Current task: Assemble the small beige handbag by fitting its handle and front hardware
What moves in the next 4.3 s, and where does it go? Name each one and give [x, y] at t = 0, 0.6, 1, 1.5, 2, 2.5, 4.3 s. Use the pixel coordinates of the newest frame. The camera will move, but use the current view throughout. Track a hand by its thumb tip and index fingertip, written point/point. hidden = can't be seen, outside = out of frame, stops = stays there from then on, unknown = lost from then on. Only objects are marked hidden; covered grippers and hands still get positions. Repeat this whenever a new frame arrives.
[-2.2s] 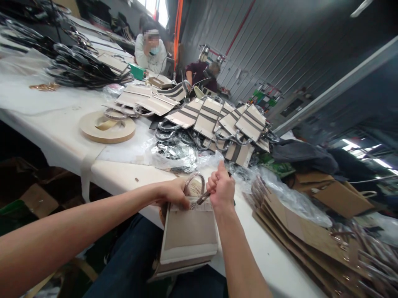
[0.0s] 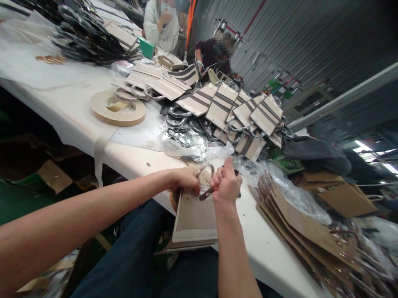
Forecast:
small beige handbag: [195, 215] [194, 216] [198, 220] [195, 219] [193, 218] [196, 221] [215, 211]
dark metal pliers: [218, 186] [220, 196] [223, 191] [215, 184] [221, 195] [229, 197] [264, 220]
left hand: [199, 196]/[203, 188] [199, 196]/[201, 190] [200, 202]/[200, 193] [197, 200]/[200, 194] [199, 202]/[199, 194] [199, 200]/[200, 193] [214, 213]/[217, 202]
right hand: [229, 154]/[226, 178] [245, 176]/[231, 199] [245, 159]/[235, 184] [227, 152]/[225, 177] [244, 176]/[231, 197] [249, 176]/[233, 197] unknown

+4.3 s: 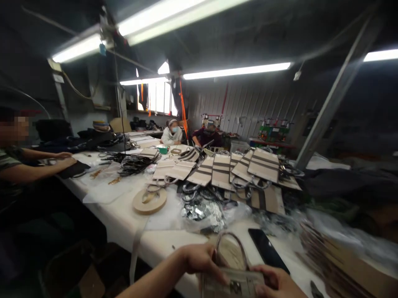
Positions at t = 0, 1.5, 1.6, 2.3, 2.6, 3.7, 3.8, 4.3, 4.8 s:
small beige handbag: [231, 288] outside outside [230, 286] [229, 285] outside outside outside outside
small silver metal fitting: hidden hidden hidden hidden hidden [243, 291] [239, 290] [232, 291] [213, 264]
left hand: [228, 288]/[235, 278] [212, 257]/[210, 247] [212, 257]/[211, 244] [210, 253]/[209, 245] [210, 254]/[209, 246] [212, 258]/[211, 246] [212, 258]/[211, 247] [211, 260]/[211, 248] [204, 256]/[207, 242]

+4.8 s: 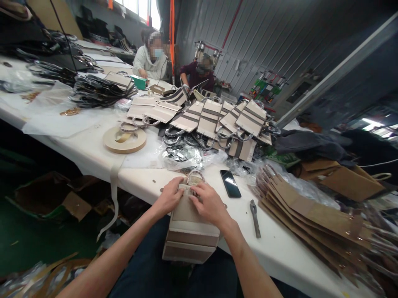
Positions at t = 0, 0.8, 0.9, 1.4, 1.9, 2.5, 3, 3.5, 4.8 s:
small silver metal fitting: [190, 193] [182, 187] [182, 187] [179, 188] stops
right hand: [192, 195]/[188, 190] [183, 191]/[180, 190] [183, 191]/[180, 190] [182, 191]/[178, 190] [184, 188]/[181, 183] [182, 187]/[179, 186] [182, 189]/[179, 189] stops

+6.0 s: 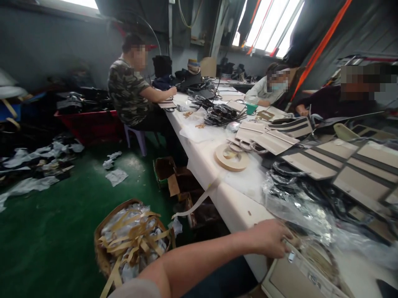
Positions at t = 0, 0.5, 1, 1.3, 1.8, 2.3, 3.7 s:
small beige handbag: [298, 280] outside outside outside outside outside outside

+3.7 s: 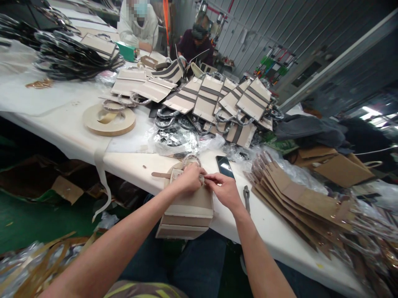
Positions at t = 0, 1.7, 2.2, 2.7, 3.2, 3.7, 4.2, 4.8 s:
dark metal pliers: [247, 199] [253, 190] [255, 191] [276, 216] [230, 178] [213, 174] [212, 176] [215, 171]
right hand: [206, 179]/[204, 178] [240, 194]/[246, 187] [248, 196]/[255, 191] [270, 201]/[270, 202] [237, 158]/[232, 178] [213, 159]/[212, 177] [223, 151]/[221, 172] [219, 142]/[220, 162]

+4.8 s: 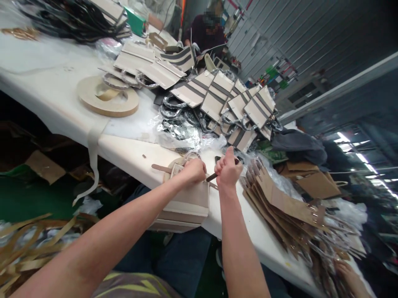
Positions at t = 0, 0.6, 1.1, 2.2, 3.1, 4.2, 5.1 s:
dark metal pliers: [220, 171] [214, 170] [212, 165] [234, 185] [238, 200] [238, 200] [263, 210]
left hand: [201, 180]/[205, 175] [201, 179]/[204, 175] [200, 179]/[205, 175] [198, 179]/[205, 175] [198, 181]/[207, 177] [124, 215]/[125, 214] [174, 171]/[174, 164]
right hand: [228, 143]/[224, 162] [221, 147]/[218, 167] [217, 140]/[216, 158] [243, 158]/[241, 176] [211, 187]/[212, 178] [202, 188]/[202, 180] [270, 195]/[269, 195]

